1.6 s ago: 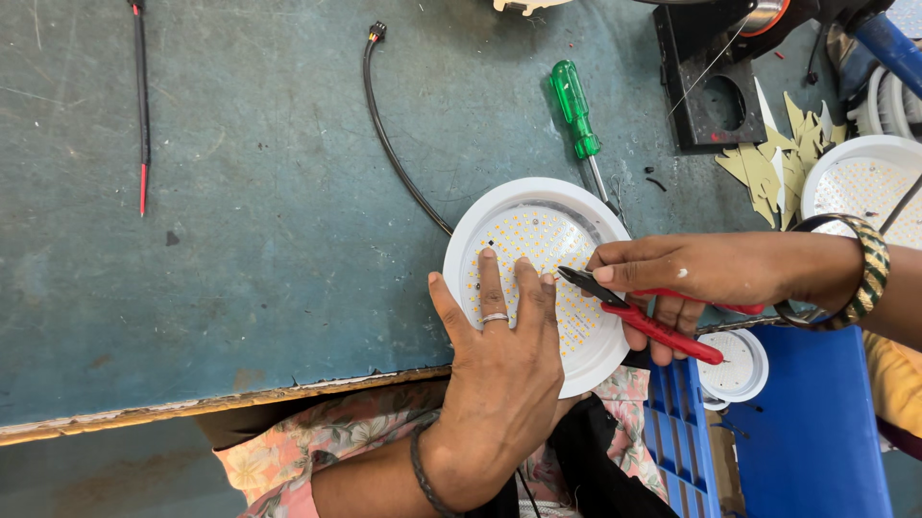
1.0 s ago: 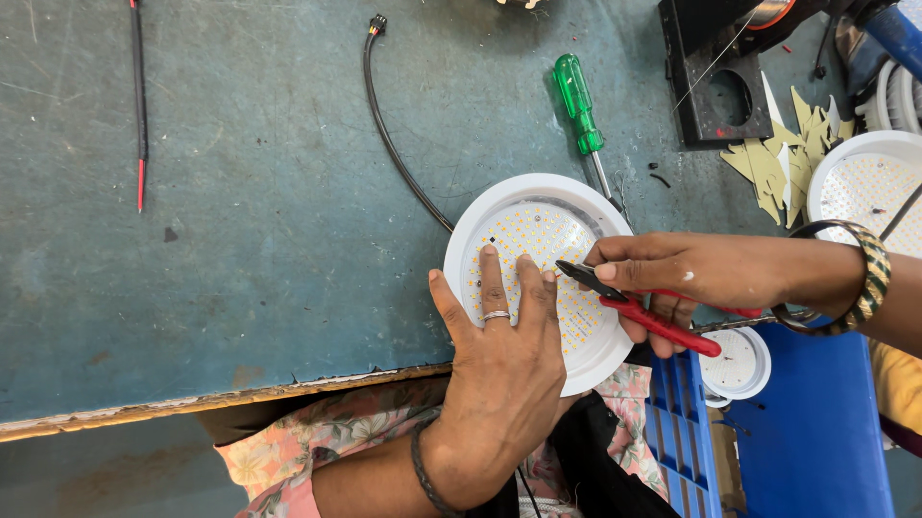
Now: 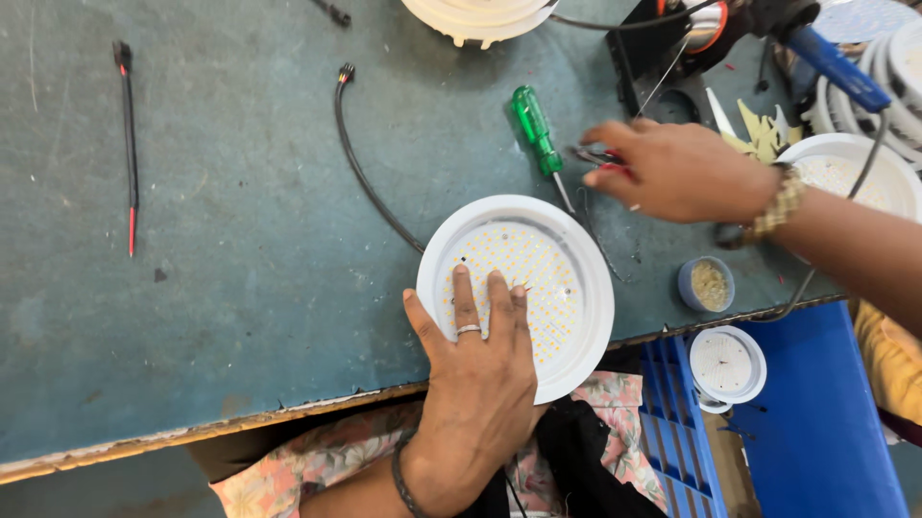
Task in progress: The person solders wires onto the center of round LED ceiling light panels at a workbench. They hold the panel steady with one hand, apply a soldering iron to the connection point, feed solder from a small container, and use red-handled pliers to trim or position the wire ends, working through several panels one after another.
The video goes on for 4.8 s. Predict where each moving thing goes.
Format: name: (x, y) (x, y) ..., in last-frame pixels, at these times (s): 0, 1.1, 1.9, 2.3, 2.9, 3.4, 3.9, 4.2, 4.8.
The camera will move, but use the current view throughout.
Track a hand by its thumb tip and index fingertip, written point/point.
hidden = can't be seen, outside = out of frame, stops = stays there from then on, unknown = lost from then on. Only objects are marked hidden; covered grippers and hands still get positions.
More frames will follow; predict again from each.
round white LED light panel: (516, 298) (490, 288) (490, 309) (490, 300) (490, 284) (476, 301) (479, 297) (481, 294) (488, 290)
red-handled cutting pliers: (611, 160) (557, 107) stops
left hand: (546, 380)/(511, 286) (522, 398)/(460, 309) (438, 318)/(458, 290) (455, 315)/(457, 283) (465, 294)/(473, 273) (460, 311)/(443, 288) (457, 304)/(456, 292) (462, 296)/(458, 287) (462, 290)/(455, 283)
right hand: (589, 176)/(589, 139) (551, 316)/(560, 261) (553, 277)/(577, 229) (526, 353)/(612, 280) (542, 300)/(599, 231) (528, 288)/(553, 225) (539, 279)/(539, 219) (498, 292)/(488, 246) (488, 275)/(487, 218)

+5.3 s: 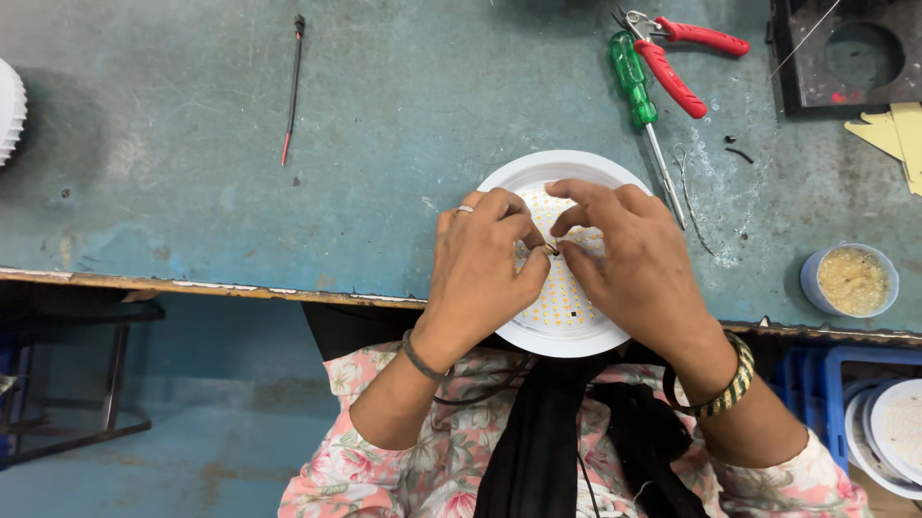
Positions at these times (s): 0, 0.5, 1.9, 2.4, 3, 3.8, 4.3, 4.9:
round white LED light panel: (566, 253) (568, 248) (577, 249) (581, 225) (591, 227) (600, 266) stops
left hand: (539, 252)/(535, 250) (534, 248)/(533, 238) (554, 261)/(557, 256) (559, 239)/(554, 234) (567, 234)/(558, 237) (579, 276)/(570, 271) stops
right hand: (566, 245)/(557, 182) (578, 243)/(542, 196) (655, 276)/(691, 192) (651, 221)/(663, 122) (666, 207)/(668, 108) (876, 327)/outside (784, 311)/outside (796, 304)/outside

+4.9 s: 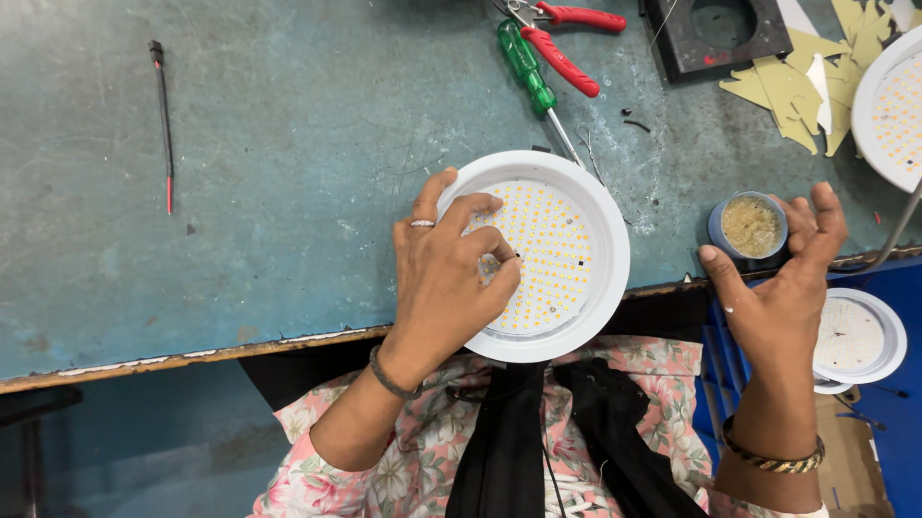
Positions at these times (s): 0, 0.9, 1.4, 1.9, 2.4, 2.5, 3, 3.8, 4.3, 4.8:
small blue cup of flux: (749, 226) (619, 248) (543, 251) (574, 234) (563, 233) (553, 235) (517, 250) (593, 230) stops
left hand: (506, 265)/(501, 267) (514, 258)/(508, 253) (529, 265)/(521, 253) (536, 265)/(526, 249) (520, 248)/(512, 233) (519, 251)/(513, 238) (526, 257)/(522, 254) (506, 258)/(516, 263) (508, 259)/(508, 257) (526, 257)/(508, 247)
right hand: (705, 252)/(819, 198) (613, 283)/(723, 182) (581, 285)/(612, 184) (602, 269)/(693, 171) (580, 269)/(658, 173) (574, 268)/(636, 175) (568, 273)/(592, 194) (601, 262)/(706, 174) (583, 263)/(688, 178) (584, 260)/(683, 176)

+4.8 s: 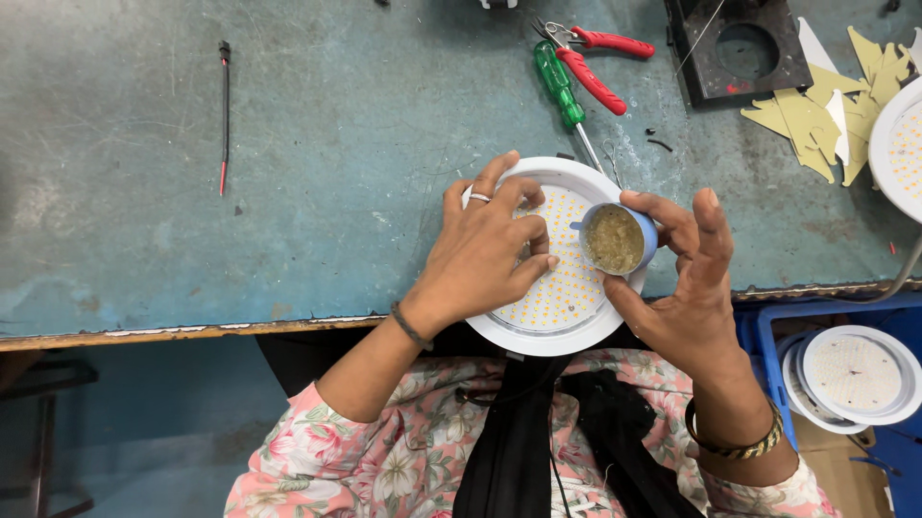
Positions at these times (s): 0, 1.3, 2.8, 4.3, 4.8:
round white LED light panel: (546, 256) (574, 262) (569, 265) (555, 263) (549, 269)
small blue cup of flux: (617, 239) (599, 259) (597, 264) (752, 221) (752, 221)
left hand: (548, 267)/(532, 256) (555, 268)/(554, 265) (551, 267)/(551, 269) (533, 269)/(530, 266) (532, 271)/(526, 269)
right hand: (605, 273)/(709, 195) (602, 291)/(661, 225) (601, 298)/(669, 220) (745, 260)/(888, 217) (889, 90)/outside

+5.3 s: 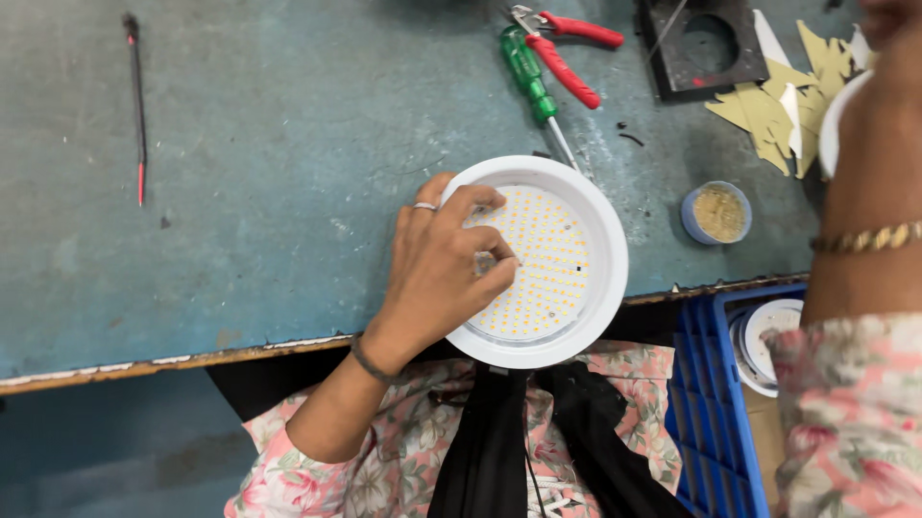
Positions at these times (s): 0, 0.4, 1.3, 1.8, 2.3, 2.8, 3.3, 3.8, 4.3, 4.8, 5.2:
round white LED light panel: (527, 262) (533, 263) (537, 261) (536, 261) (533, 259) (521, 259) (484, 281) (485, 255) (483, 259) stops
blue-handled soldering iron: hidden hidden (716, 286) (723, 285) (739, 280) (644, 215) (651, 251) (588, 224) (583, 232) stops
left hand: (507, 266)/(500, 263) (510, 268)/(504, 267) (514, 269)/(509, 268) (515, 268)/(507, 268) (514, 268)/(506, 268) (483, 273)/(474, 240) (450, 341)/(416, 335) (443, 262)/(451, 238) (452, 284)/(469, 259) (469, 300)/(464, 276) (449, 284)/(450, 266)
right hand: outside (826, 226)/(859, 222) (683, 277)/(774, 246) (684, 280)/(773, 249) (741, 267)/(794, 245) (631, 261)/(643, 220) (613, 291)/(653, 246) (544, 282)/(577, 230) (540, 286)/(573, 241) stops

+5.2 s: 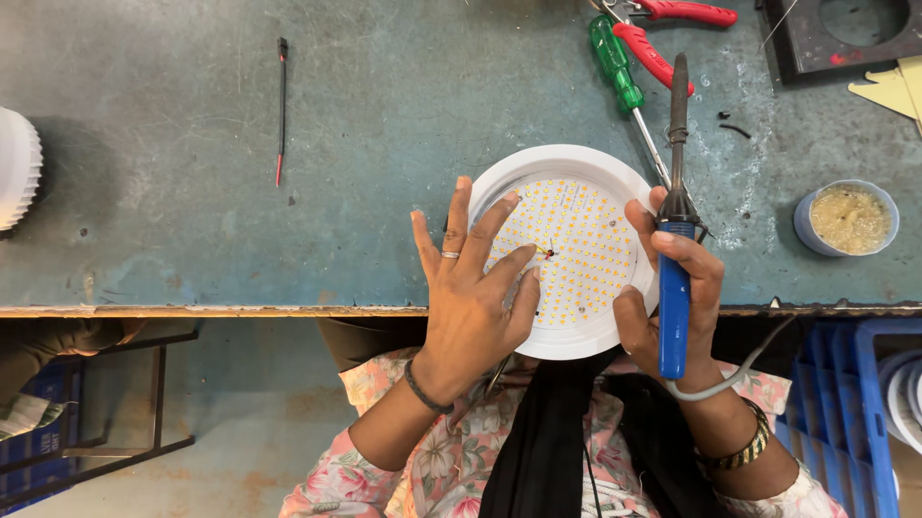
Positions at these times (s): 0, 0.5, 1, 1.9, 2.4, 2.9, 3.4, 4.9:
round white LED light panel: (559, 252) (558, 254) (559, 255) (566, 254) (566, 253) (567, 252) (566, 251) (595, 253)
small blue cup of flux: (846, 219) (846, 219) (846, 219) (846, 219) (846, 219) (846, 219) (846, 219) (631, 260)
blue-handled soldering iron: (676, 232) (670, 234) (673, 234) (686, 233) (687, 233) (687, 235) (687, 234) (746, 213)
left hand: (529, 276)/(532, 258) (545, 273)/(549, 266) (567, 248)/(556, 243) (551, 267)/(550, 263) (548, 266)/(546, 264) (549, 263)/(539, 263) (547, 262)/(536, 262) (582, 265)/(570, 256)
right hand: (625, 287)/(661, 241) (620, 290)/(656, 246) (623, 290)/(659, 246) (629, 290)/(673, 245) (631, 291)/(676, 244) (631, 290)/(675, 245) (628, 289)/(674, 244) (642, 302)/(709, 248)

